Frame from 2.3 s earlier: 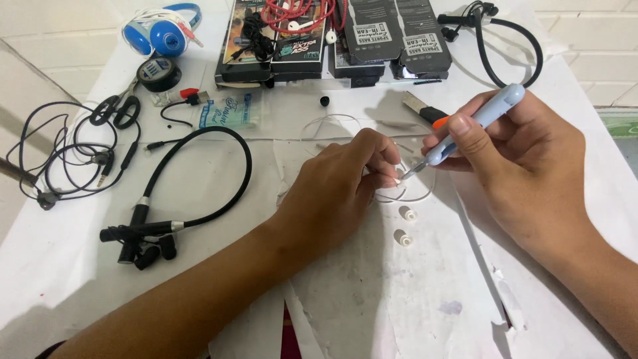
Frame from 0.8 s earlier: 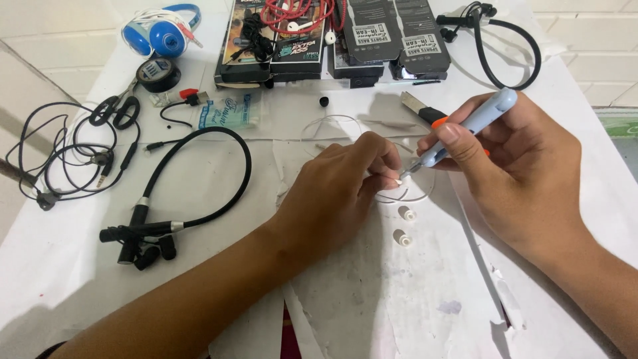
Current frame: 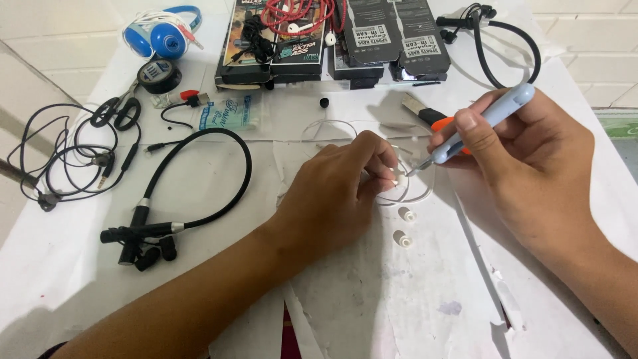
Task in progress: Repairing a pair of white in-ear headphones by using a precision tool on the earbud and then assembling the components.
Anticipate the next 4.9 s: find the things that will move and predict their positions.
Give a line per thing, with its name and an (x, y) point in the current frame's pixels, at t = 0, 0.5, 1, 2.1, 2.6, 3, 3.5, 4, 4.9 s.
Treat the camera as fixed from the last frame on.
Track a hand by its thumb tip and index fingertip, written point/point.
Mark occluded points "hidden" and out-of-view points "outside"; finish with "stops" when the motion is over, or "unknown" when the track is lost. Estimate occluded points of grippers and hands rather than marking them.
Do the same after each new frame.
light blue precision knife: (473, 128) (470, 128) (475, 127) (490, 111) (475, 117) (477, 120) (461, 139) (461, 144) (456, 147)
white wired earphones: (399, 182) (401, 182) (401, 182) (408, 168) (404, 169) (404, 172) (391, 185) stops
left hand: (386, 182)/(387, 168) (379, 177)/(398, 178) (377, 178)/(399, 181) (383, 176)/(394, 177) (399, 154)/(402, 141) (385, 165)/(394, 169) (376, 181)/(386, 177) stops
right hand: (461, 117)/(464, 124) (457, 119)/(457, 127) (463, 114)/(465, 124) (480, 95)/(481, 103) (467, 107)/(470, 103) (478, 105)/(478, 106) (444, 140)/(473, 129) (440, 148)/(474, 141) (440, 158)/(469, 145)

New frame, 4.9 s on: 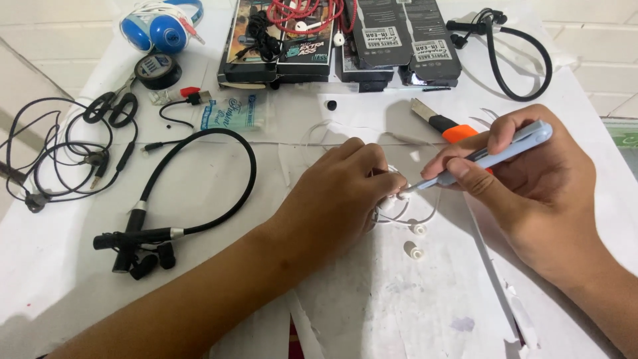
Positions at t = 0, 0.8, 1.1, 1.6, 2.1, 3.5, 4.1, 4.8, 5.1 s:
light blue precision knife: (480, 160) (478, 161) (482, 160) (483, 159) (480, 163) (492, 153) (485, 154) (481, 160) (479, 161)
right hand: (461, 170)/(494, 158) (455, 169)/(494, 158) (458, 167)/(496, 158) (461, 165)/(498, 158) (457, 171)/(493, 161) (474, 153)/(511, 149) (467, 155)/(504, 148) (456, 165)/(496, 158) (450, 164)/(491, 156)

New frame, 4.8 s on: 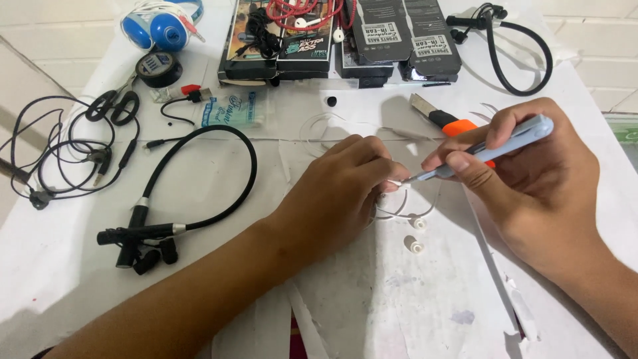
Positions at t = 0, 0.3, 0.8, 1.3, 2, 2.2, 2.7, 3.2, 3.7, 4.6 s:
light blue precision knife: (480, 153) (477, 153) (480, 148) (481, 146) (479, 146) (486, 145) (480, 146) (476, 145) (466, 151) (469, 156)
left hand: (382, 181)/(405, 176) (382, 181)/(404, 174) (386, 178)/(391, 181) (383, 177)/(391, 182) stops
right hand: (454, 158)/(494, 150) (448, 157)/(489, 149) (455, 152)/(495, 145) (459, 148)/(497, 143) (458, 147)/(497, 143) (464, 147)/(504, 139) (459, 146)/(494, 142) (455, 148)/(489, 139) (443, 159)/(461, 143) (437, 160)/(463, 156)

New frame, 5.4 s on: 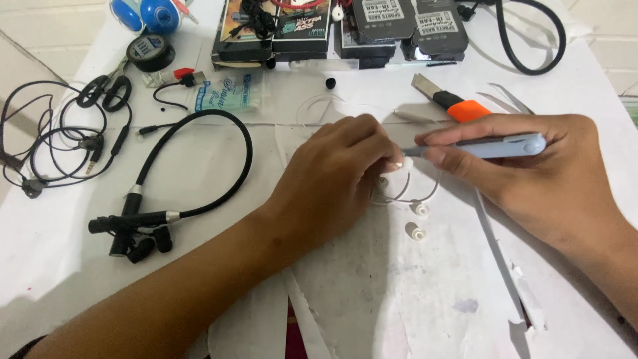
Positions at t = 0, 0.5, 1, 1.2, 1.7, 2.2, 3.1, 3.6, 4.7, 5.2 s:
light blue precision knife: (474, 149) (434, 155) (449, 164) (450, 160) (454, 163) (461, 158) (468, 147) (471, 149) (448, 150) (455, 168)
white wired earphones: (404, 170) (402, 157) (417, 162) (421, 157) (422, 155) (424, 153) (434, 136) (434, 140) (419, 141) (426, 136)
left hand: (385, 158)/(390, 163) (387, 142)/(388, 147) (400, 148)/(404, 153) (400, 144)/(408, 149) (394, 138)/(406, 146) (393, 141)/(410, 141) (415, 145)/(424, 133) (417, 131)/(431, 149) (417, 147)/(415, 134) (422, 144)/(423, 134)
right hand: (428, 153)/(427, 138) (434, 160)/(422, 131) (448, 154)/(419, 139) (447, 152)/(412, 128) (424, 173)/(406, 133) (423, 167)/(409, 126) (436, 147)/(429, 118) (437, 156)/(430, 111) (442, 153)/(416, 126) (444, 136)/(416, 174)

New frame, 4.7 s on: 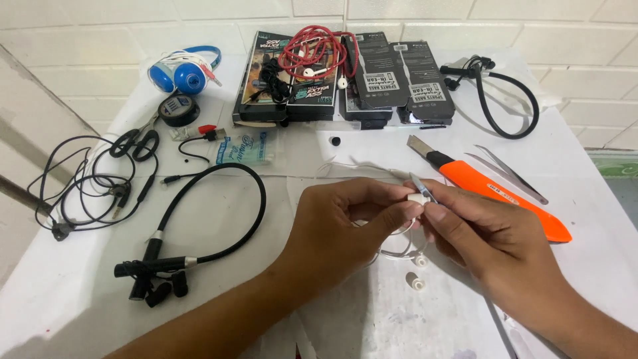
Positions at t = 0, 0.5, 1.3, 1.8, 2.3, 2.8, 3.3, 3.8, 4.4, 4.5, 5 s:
light blue precision knife: (441, 211) (447, 229) (452, 226) (456, 219) (450, 226) (454, 231) (453, 225) (454, 228) (448, 228) stops
white wired earphones: (415, 203) (420, 204) (426, 201) (432, 210) (423, 205) (425, 205) (423, 203) (423, 203) (420, 205) stops
left hand: (413, 212)/(411, 199) (417, 214)/(417, 206) (426, 208)/(421, 199) (435, 201)/(433, 238) (424, 212)/(420, 202) (430, 219)/(401, 198) (428, 208)/(425, 203) (430, 206)/(425, 207) (427, 209)/(423, 209) (427, 210)/(425, 211) (427, 215)/(419, 213)
right hand: (435, 214)/(412, 188) (436, 201)/(413, 233) (442, 190)/(442, 245) (450, 197)/(438, 241) (439, 193)/(431, 238) (441, 192)/(435, 231) (442, 192)/(448, 244) (445, 193)/(454, 253) (441, 201)/(434, 252) (439, 201)/(433, 249) (435, 198)/(439, 253)

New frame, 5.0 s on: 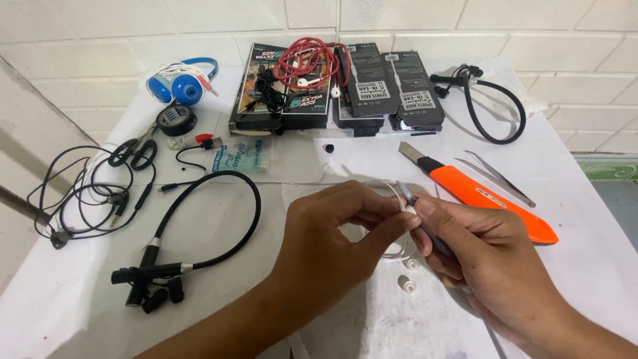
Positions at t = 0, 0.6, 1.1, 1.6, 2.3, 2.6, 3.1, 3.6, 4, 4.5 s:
light blue precision knife: (433, 234) (433, 241) (435, 246) (438, 242) (445, 222) (444, 220) (436, 227) (433, 227) (435, 230) (433, 241)
white wired earphones: (408, 213) (408, 214) (409, 214) (408, 217) (418, 205) (417, 207) (409, 210) (407, 211) (399, 202) (396, 198)
left hand: (411, 219)/(404, 217) (400, 222)/(400, 222) (405, 224)/(401, 224) (406, 228)/(406, 207) (387, 231)/(410, 225) (423, 239)/(402, 244) (411, 221)/(408, 217) (402, 219)/(402, 203) (397, 210)/(397, 197) (397, 209)/(395, 192)
right hand: (422, 202)/(427, 256) (417, 205)/(428, 253) (416, 208)/(412, 240) (418, 203)/(427, 250) (434, 188)/(438, 247) (433, 191)/(426, 244) (429, 200)/(424, 250) (428, 200)/(425, 251) (427, 199)/(423, 251) (422, 213)/(390, 191)

